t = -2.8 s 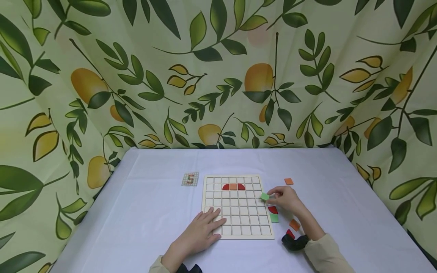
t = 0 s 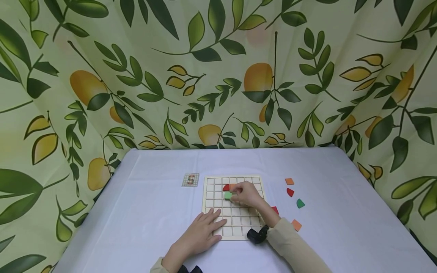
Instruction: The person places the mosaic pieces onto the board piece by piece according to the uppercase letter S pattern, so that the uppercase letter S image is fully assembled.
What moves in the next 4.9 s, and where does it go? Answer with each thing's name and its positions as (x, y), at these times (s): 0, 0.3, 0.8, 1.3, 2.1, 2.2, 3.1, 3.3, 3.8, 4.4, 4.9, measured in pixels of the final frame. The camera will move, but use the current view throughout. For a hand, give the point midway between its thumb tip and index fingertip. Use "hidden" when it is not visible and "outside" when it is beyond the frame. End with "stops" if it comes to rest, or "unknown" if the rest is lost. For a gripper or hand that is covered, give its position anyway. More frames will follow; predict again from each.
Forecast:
right hand: (232, 198) (231, 198) (230, 198) (230, 197) (231, 198) (231, 199) (246, 202) (251, 202) (264, 204) (281, 207) (298, 204)

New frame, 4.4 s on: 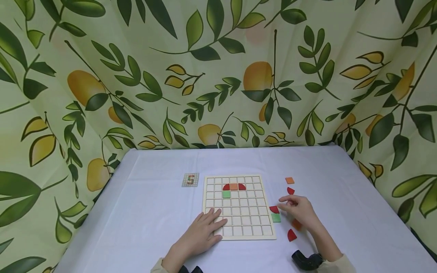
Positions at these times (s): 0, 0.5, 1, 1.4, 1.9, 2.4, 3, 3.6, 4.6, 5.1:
dark green quarter-circle tile: (301, 202) (301, 202) (301, 201) (301, 202) (299, 201) (294, 202) (281, 204) (270, 205) (254, 206) (247, 206)
right hand: (282, 206) (298, 204) (306, 204) (307, 206) (308, 208) (303, 208) (288, 209) (276, 210) (259, 210) (253, 210)

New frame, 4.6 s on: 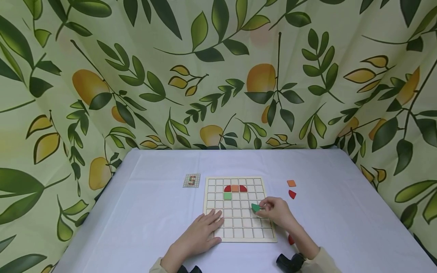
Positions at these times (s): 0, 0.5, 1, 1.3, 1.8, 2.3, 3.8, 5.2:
dark green quarter-circle tile: (255, 208) (249, 207) (244, 207) (240, 208) (233, 207) (228, 204) stops
right hand: (260, 213) (254, 212) (249, 212) (244, 212) (237, 211) (233, 208) (233, 207) (253, 199)

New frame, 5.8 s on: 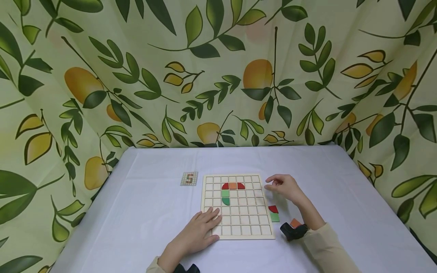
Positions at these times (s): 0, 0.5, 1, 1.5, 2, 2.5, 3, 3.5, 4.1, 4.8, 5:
orange square tile: hidden hidden hidden (289, 180) (289, 179) (290, 180) (291, 180) (285, 181) (276, 185) (266, 190) (263, 193)
right hand: (269, 186) (280, 183) (288, 179) (291, 179) (294, 181) (295, 181) (295, 182) (289, 183) (279, 187) (269, 194) (266, 195)

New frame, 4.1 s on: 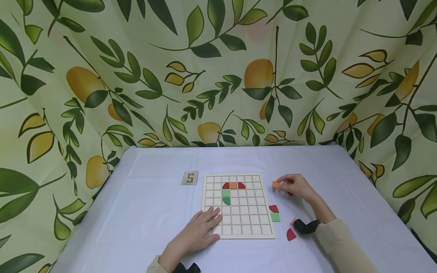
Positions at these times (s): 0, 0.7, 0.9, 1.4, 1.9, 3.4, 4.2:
orange square tile: (277, 185) (266, 190) (263, 193) (258, 194) (251, 197) (238, 200) (235, 201)
right hand: (280, 186) (269, 193) (266, 195) (260, 197) (254, 199) (240, 203) (237, 205)

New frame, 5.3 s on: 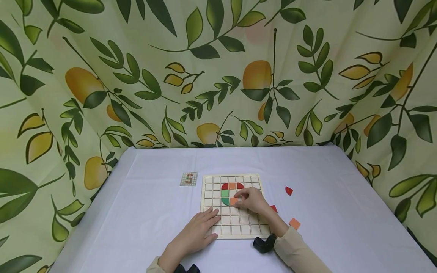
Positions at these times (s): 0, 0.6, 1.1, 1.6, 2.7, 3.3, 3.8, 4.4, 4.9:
right hand: (236, 204) (242, 203) (252, 201) (259, 203) (273, 210) (277, 210) (281, 206) (281, 210) (277, 206)

